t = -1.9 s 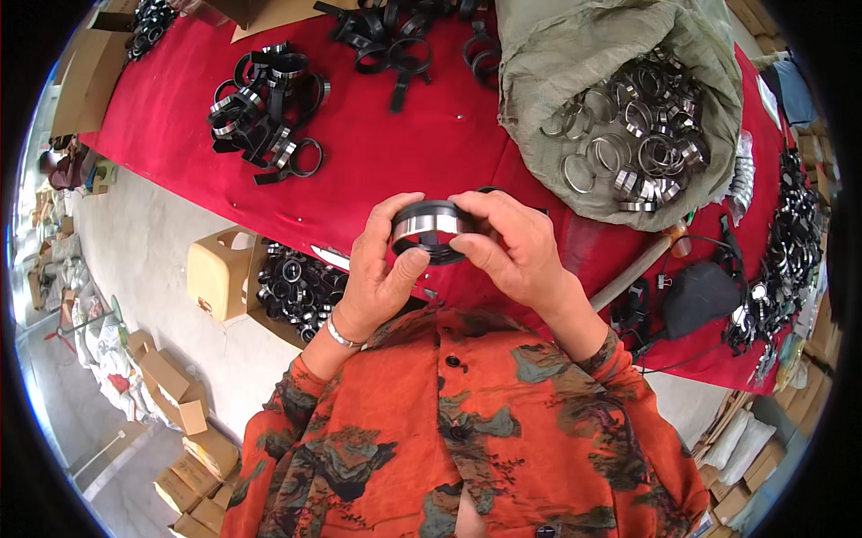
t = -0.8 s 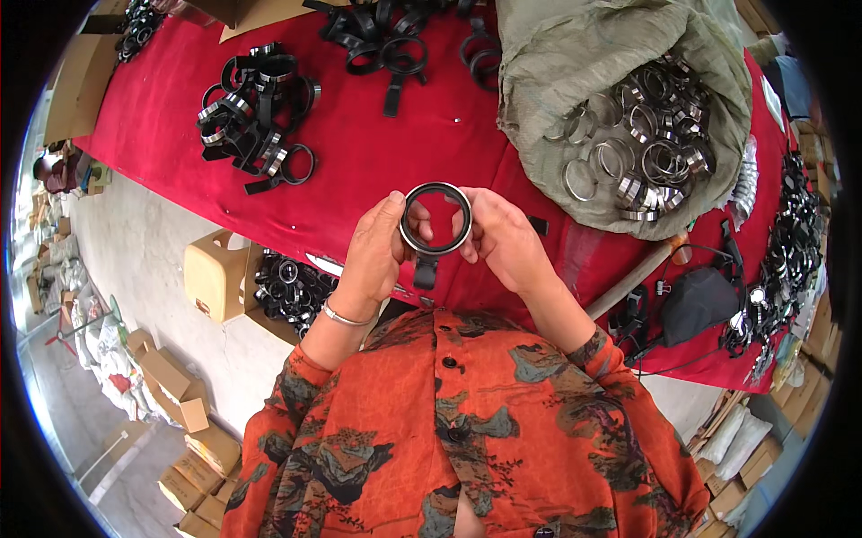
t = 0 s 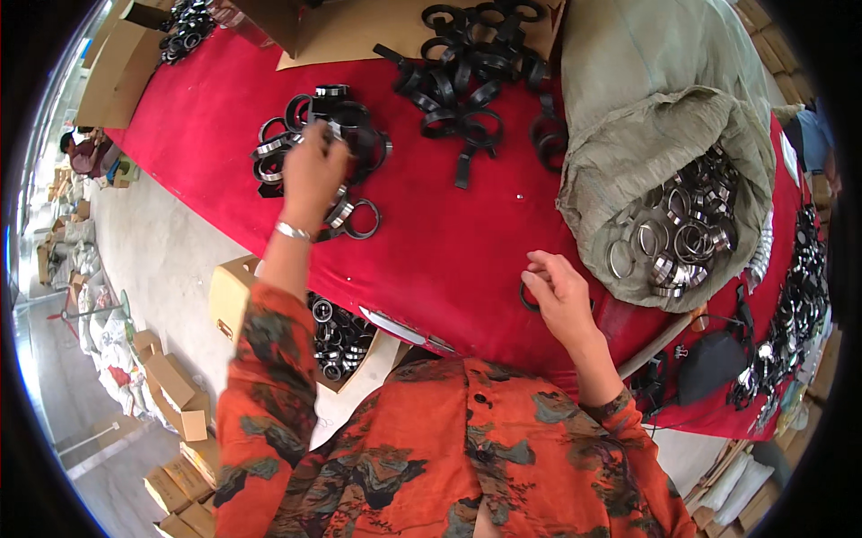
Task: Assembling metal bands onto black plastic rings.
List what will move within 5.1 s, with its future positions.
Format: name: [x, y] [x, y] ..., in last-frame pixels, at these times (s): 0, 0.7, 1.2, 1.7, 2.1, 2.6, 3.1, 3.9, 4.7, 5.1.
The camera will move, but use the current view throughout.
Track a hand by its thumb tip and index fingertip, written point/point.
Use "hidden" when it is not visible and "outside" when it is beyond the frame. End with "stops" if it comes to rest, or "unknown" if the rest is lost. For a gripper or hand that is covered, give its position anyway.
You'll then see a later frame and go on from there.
black plastic ring with tab: [539, 292] [551, 277] [581, 302] [601, 317] [623, 335] [623, 340] [629, 335] [578, 346] [576, 358] [583, 376]
shiny metal band: [621, 258] [621, 258] [621, 258] [617, 256] [583, 305] [570, 326] [576, 322] [537, 345] [545, 317] [546, 339]
left hand: [340, 143]/[332, 127] [445, 213]/[451, 200] [530, 281]/[535, 265] [539, 305]/[542, 300] [547, 303]/[549, 293] [544, 311]/[543, 297] [543, 306]/[544, 293] [515, 322]/[515, 311] [523, 331]/[514, 338] [521, 332]/[514, 348]
right hand: [527, 279]/[531, 260] [542, 298]/[538, 285] [563, 309]/[550, 299] [614, 277]/[616, 270] [583, 337]/[587, 329] [608, 325]/[601, 315] [604, 326]/[595, 328] [559, 370]/[557, 365] [538, 352]/[544, 347] [568, 313]/[561, 308]

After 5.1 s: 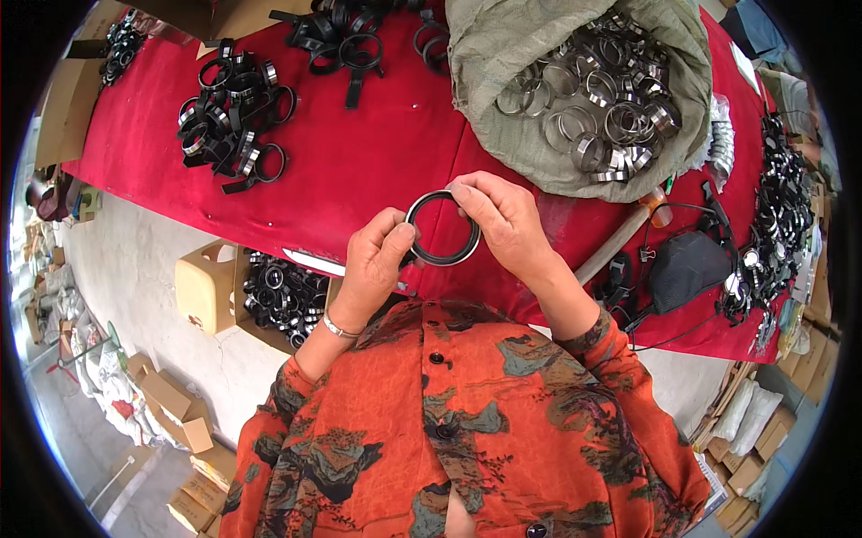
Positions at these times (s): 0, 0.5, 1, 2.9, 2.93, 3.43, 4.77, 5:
black plastic ring with tab: [442, 229] [428, 240] [417, 227] hidden hidden hidden hidden hidden
shiny metal band: [442, 229] [424, 239] [410, 224] hidden hidden hidden hidden hidden
black plastic ring with tab: [360, 52] [360, 52] [360, 52] [447, 155] [446, 156] [439, 137] [450, 175] [448, 176]
shiny metal band: hidden hidden hidden [527, 102] [519, 107] [477, 190] [450, 175] [448, 176]
left hand: [409, 223]/[411, 246] [400, 213]/[408, 231] [382, 203]/[390, 233] [420, 186]/[434, 182] [422, 186]/[437, 181] [420, 170]/[439, 163] [449, 219]/[442, 202] [445, 212]/[439, 204]
right hand: [457, 192]/[455, 194] [444, 199]/[437, 204] [438, 194]/[426, 197] [523, 125]/[529, 112] [521, 125]/[526, 112] [515, 189]/[491, 180] [464, 211]/[463, 202] [462, 213]/[459, 204]

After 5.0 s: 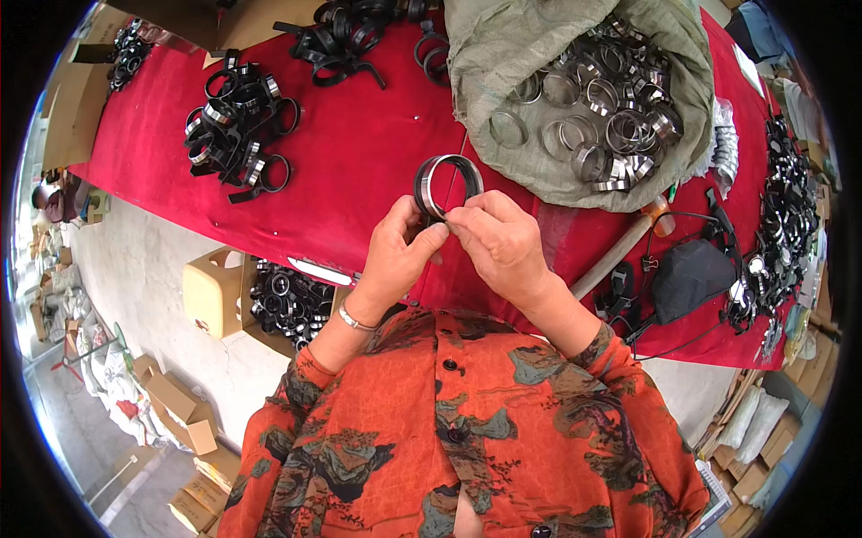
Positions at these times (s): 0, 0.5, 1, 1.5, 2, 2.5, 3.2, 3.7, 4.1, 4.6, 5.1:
black plastic ring with tab: [448, 188] [440, 190] [435, 226] [406, 200] [262, 113] [250, 87] hidden hidden hidden hidden hidden
shiny metal band: [448, 188] [440, 190] [436, 226] [407, 200] [262, 114] [250, 87] hidden hidden hidden hidden hidden
black plastic ring with tab: [330, 73] [330, 73] [330, 73] [330, 73] [330, 73] [339, 82] [380, 124] [399, 149] [431, 152] [400, 157] [400, 185]
shiny metal band: [508, 129] [508, 129] [508, 129] [508, 129] [508, 129] [508, 129] [508, 129] [486, 162] [460, 208] [428, 220] [427, 242]
left hand: [445, 224]/[439, 216] [424, 212]/[424, 221] [397, 221]/[408, 248] [366, 198]/[384, 222] [261, 133]/[256, 133] [238, 143]/[232, 120] [357, 149]/[372, 159] [383, 178]/[398, 179] [414, 191]/[424, 180] [396, 207]/[394, 185] [382, 221]/[397, 202]
right hand: [461, 226]/[458, 216] [455, 235]/[446, 217] [458, 191]/[451, 197] [422, 203]/[418, 189] [389, 161]/[389, 162] [378, 113]/[379, 108] [473, 164]/[469, 158] [517, 170]/[510, 173] [489, 197]/[476, 203] [474, 231]/[467, 218] [465, 275]/[456, 266]

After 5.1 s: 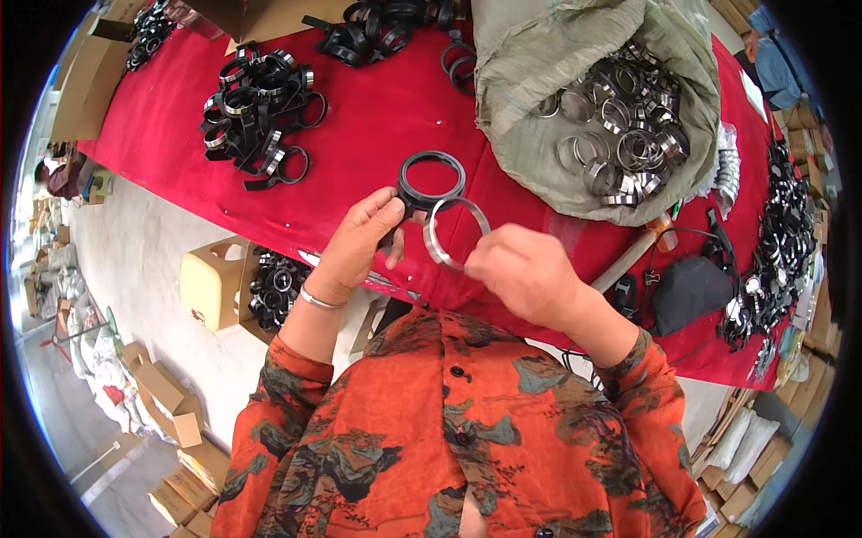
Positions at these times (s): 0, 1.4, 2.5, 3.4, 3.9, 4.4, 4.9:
black plastic ring with tab: [432, 179] [456, 226] [300, 158] [314, 130] stops
shiny metal band: [458, 234] [456, 226] [300, 155] [314, 130] stops
black plastic ring with tab: [463, 74] [463, 74] [468, 70] [472, 195] [454, 189] [457, 164] [437, 163]
shiny metal band: hidden hidden hidden hidden [537, 155] [487, 217] [472, 216]
left hand: [407, 215]/[421, 199] [422, 220]/[424, 246] [301, 159]/[288, 144] [460, 237]/[456, 219] [441, 218]/[449, 221] [461, 218]/[458, 200] [444, 212]/[441, 197]
right hand: [486, 271]/[480, 262] [479, 194]/[474, 201] [443, 100]/[452, 83] [508, 180]/[494, 174] [540, 178]/[542, 173] [522, 205]/[509, 199] [509, 229]/[507, 220]

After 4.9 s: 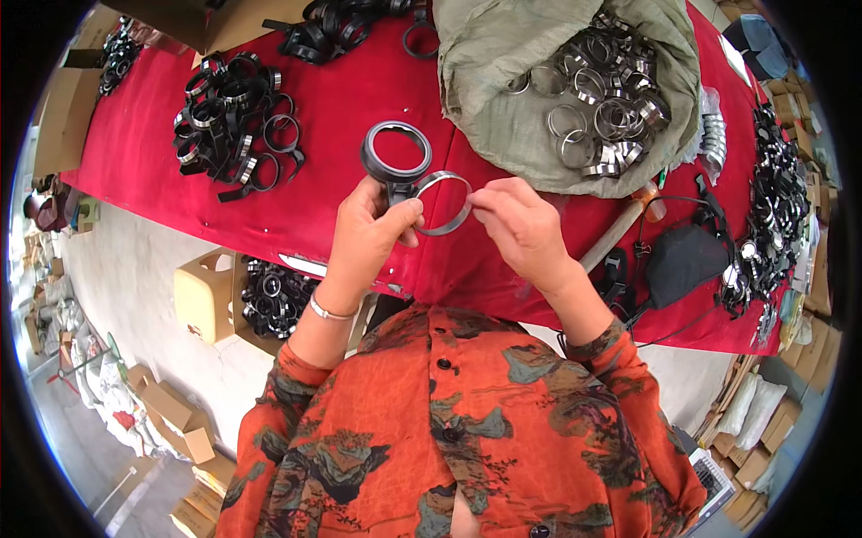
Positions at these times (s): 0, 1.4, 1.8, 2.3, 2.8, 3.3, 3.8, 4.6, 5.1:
black plastic ring with tab: [397, 152] [419, 188] [432, 208] [410, 198] [320, 167] [283, 145] stops
shiny metal band: [442, 203] [422, 188] [432, 208] [410, 198] [320, 167] [283, 145] stops
black plastic ring with tab: [420, 40] [420, 40] [420, 40] [420, 40] [420, 40] [391, 57] [396, 214] [426, 188] [484, 140]
shiny metal band: hidden hidden hidden hidden hidden hidden hidden [519, 126] [512, 201]
shiny metal band: hidden hidden hidden hidden hidden hidden hidden [532, 130] [523, 196]
left hand: [412, 202]/[408, 186] [408, 203]/[414, 215] [397, 207]/[414, 234] [378, 199]/[398, 225] [311, 177]/[313, 192] [278, 190]/[274, 177] [379, 222]/[381, 242] [403, 216]/[410, 219] [453, 164]/[471, 166]
right hand: [483, 213]/[479, 203] [422, 225]/[422, 217] [449, 172]/[449, 168] [434, 188]/[424, 183] [386, 174]/[382, 177] [384, 89]/[389, 84] [416, 241]/[428, 235] [519, 145]/[517, 142] [548, 206]/[534, 214]

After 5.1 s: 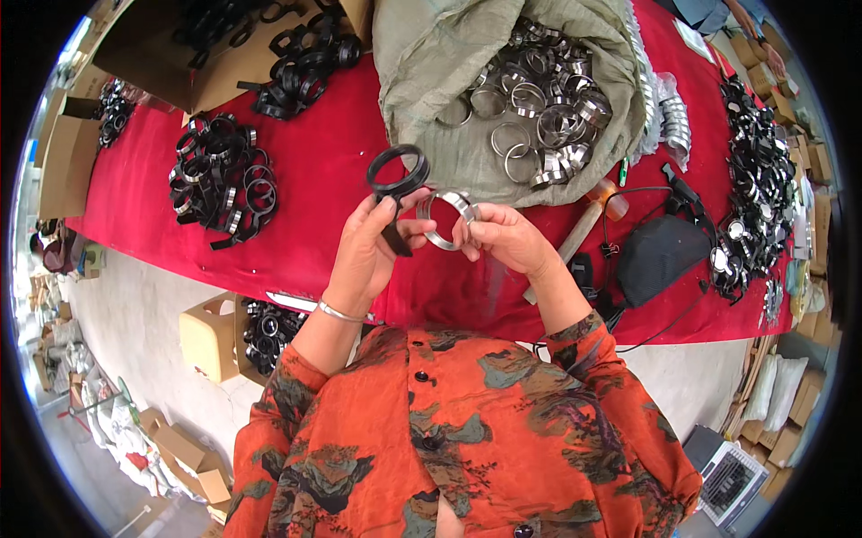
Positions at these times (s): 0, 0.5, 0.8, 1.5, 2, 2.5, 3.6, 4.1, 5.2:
black plastic ring with tab: [397, 171] [344, 178] [333, 176] [386, 198] [374, 207] [378, 233] [229, 211] stops
shiny metal band: [442, 221] [388, 259] [378, 258] [391, 198] [376, 207] [380, 233] [230, 212] stops
shiny metal band: [457, 215] [484, 164] [476, 171] [476, 171] [476, 171] [476, 171] [476, 171] hidden hidden
bunch of black plastic rings: [285, 94] [285, 94] [285, 94] [285, 94] [285, 94] [285, 94] [273, 92] [318, 113] [380, 160]
bunch of black plastic rings: hidden hidden hidden hidden hidden hidden [310, 25] [310, 25] [335, 71]
left hand: [381, 196]/[401, 196] [323, 217]/[353, 212] [309, 211]/[341, 212] [392, 243]/[384, 220] [359, 226]/[368, 236] [350, 241]/[363, 254] [231, 213]/[213, 199] [319, 189]/[297, 172] [329, 187]/[308, 167]
right hand: [479, 220]/[468, 230] [483, 188]/[489, 175] [432, 216]/[419, 219] [402, 230]/[402, 221] [391, 247]/[387, 235] [401, 197]/[393, 211] [279, 128]/[277, 107] [316, 135]/[317, 117] [334, 71]/[343, 62]

